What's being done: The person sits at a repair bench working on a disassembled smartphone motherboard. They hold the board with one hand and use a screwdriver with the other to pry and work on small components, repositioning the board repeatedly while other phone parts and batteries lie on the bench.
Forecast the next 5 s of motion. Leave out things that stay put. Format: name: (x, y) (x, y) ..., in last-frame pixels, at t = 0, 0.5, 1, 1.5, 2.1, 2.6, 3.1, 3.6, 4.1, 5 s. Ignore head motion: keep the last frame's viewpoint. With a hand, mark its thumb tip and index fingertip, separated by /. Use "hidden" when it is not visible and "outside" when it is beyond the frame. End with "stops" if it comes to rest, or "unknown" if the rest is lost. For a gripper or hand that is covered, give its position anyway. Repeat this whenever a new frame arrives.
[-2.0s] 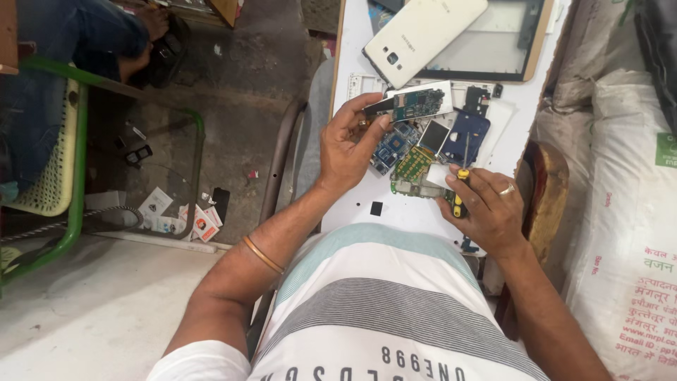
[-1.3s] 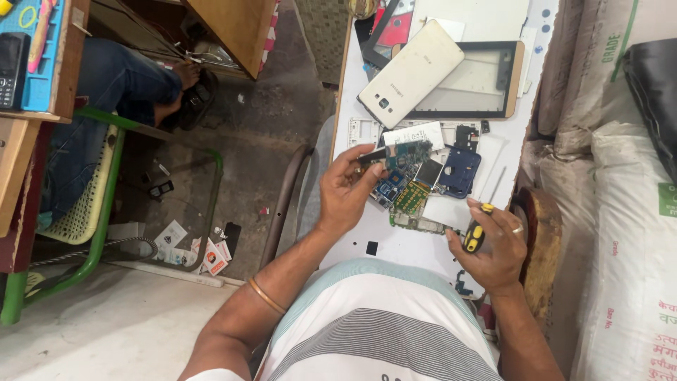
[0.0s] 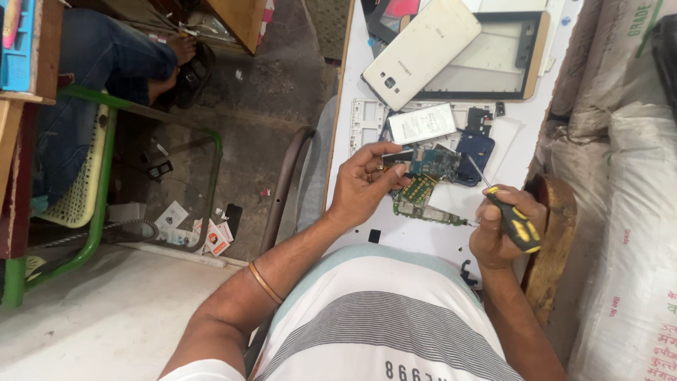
teal smartphone motherboard: (424, 162) (418, 160) (416, 157) (418, 161) (419, 159) (420, 159) (425, 172) (437, 183) (433, 180) (431, 180)
black and yellow screwdriver: (499, 201) (452, 206) (462, 199) (462, 199) (482, 198) (480, 200) (498, 179) (487, 172) (483, 171) (476, 174)
left hand: (400, 170)/(400, 148) (393, 170)/(396, 146) (397, 173)/(402, 143) (399, 174)/(409, 151) (400, 173)/(408, 148) (399, 171)/(407, 147) (405, 181)/(414, 158) (411, 204)/(423, 159) (406, 197)/(418, 160) (402, 173)/(415, 162)
right hand: (489, 211)/(505, 193) (444, 209)/(453, 193) (455, 204)/(464, 189) (455, 203)/(464, 188) (476, 202)/(481, 184) (477, 204)/(482, 190) (470, 196)/(498, 174) (456, 205)/(486, 171) (452, 204)/(481, 170) (445, 200)/(469, 170)

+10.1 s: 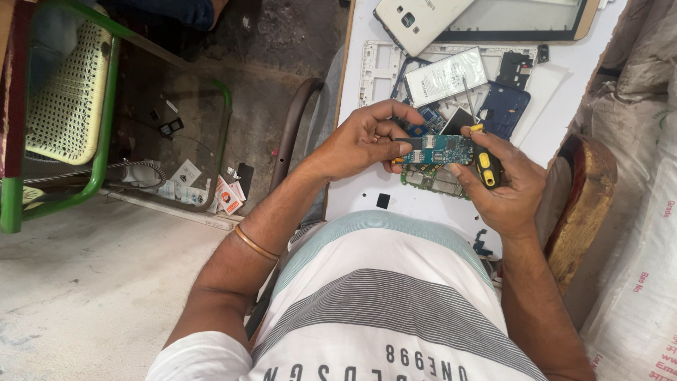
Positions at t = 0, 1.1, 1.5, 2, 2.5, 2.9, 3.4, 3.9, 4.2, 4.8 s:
teal smartphone motherboard: (435, 149) (441, 135) stops
black and yellow screwdriver: (479, 139) (532, 128) (510, 170) (510, 169) (506, 167) (489, 173) (489, 181) (485, 174) (496, 168) (488, 166)
left hand: (408, 149)/(418, 123) (411, 140)/(413, 126) (412, 140)/(412, 128) (412, 139)/(411, 132) stops
right hand: (452, 167)/(473, 136) (496, 174)/(541, 128) (512, 180)/(512, 163) (506, 167)/(509, 164) (502, 166)/(503, 163) (482, 175)/(488, 162) (482, 180)/(485, 169) (480, 175)/(484, 164) (491, 170)/(496, 159) (477, 172)/(488, 158)

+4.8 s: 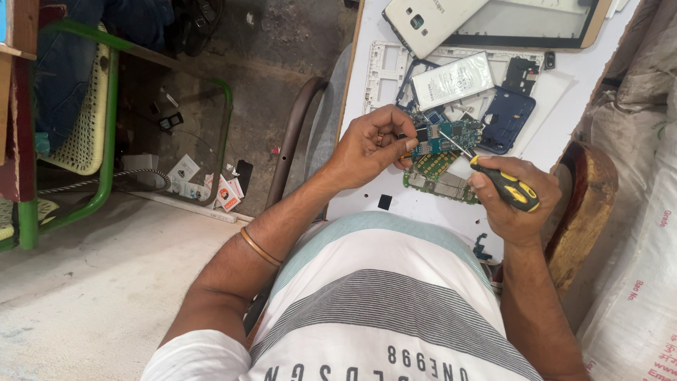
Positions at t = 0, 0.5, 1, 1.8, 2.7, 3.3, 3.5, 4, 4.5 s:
black and yellow screwdriver: (486, 168) (487, 168) (472, 174) (459, 179) (470, 172) (479, 181) (484, 184) (485, 177) (482, 177)
right hand: (475, 174)/(485, 160) (478, 172)/(487, 163) (459, 179)/(470, 168) (444, 181)/(454, 172) (458, 176)/(469, 165) (468, 182)/(477, 173) (475, 181)/(482, 174) (477, 177)/(485, 168) (473, 177)/(479, 169)

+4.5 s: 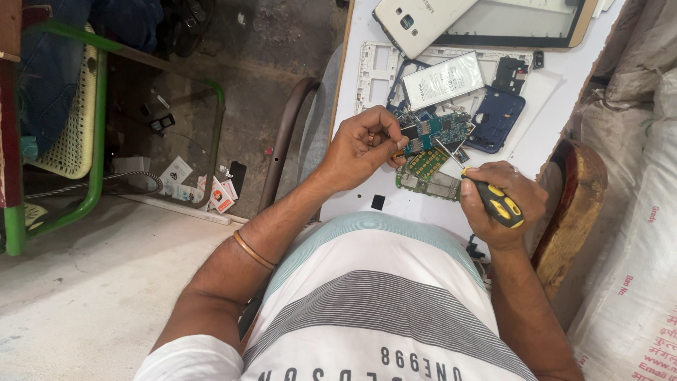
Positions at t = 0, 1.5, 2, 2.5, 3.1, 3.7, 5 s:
black and yellow screwdriver: (476, 179) (475, 180) (480, 177) (462, 183) (464, 187) (451, 189) (447, 194)
right hand: (467, 179)/(473, 171) (468, 179)/(475, 171) (473, 177)/(480, 168) (452, 183)/(458, 174) (456, 186)/(461, 179) (443, 189)/(448, 183) (438, 193)/(443, 187)

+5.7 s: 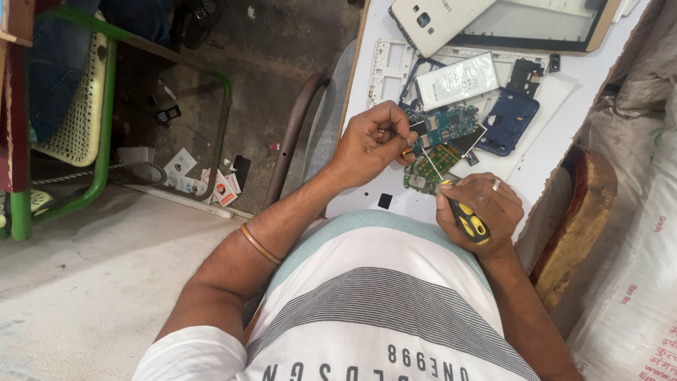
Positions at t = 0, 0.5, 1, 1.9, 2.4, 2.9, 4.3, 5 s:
teal smartphone motherboard: (442, 125) (443, 128) (441, 137) (444, 179) (454, 167) (452, 162) (449, 147) (430, 135)
black and yellow screwdriver: (452, 193) (462, 187) (515, 171) (475, 162) (493, 157) (493, 155) (494, 153) (505, 173)
left hand: (413, 138)/(405, 136) (414, 138)/(406, 137) (410, 143)/(404, 134) (427, 167)/(433, 147) (433, 181)/(449, 143) (428, 167)/(445, 137) (417, 133)/(421, 130) (398, 120)/(402, 116)
right hand: (441, 192)/(447, 187) (450, 186)/(459, 179) (495, 176)/(510, 161) (441, 194)/(470, 157) (451, 186)/(490, 151) (449, 183)/(489, 149) (445, 177)/(491, 144) (496, 195)/(506, 163)

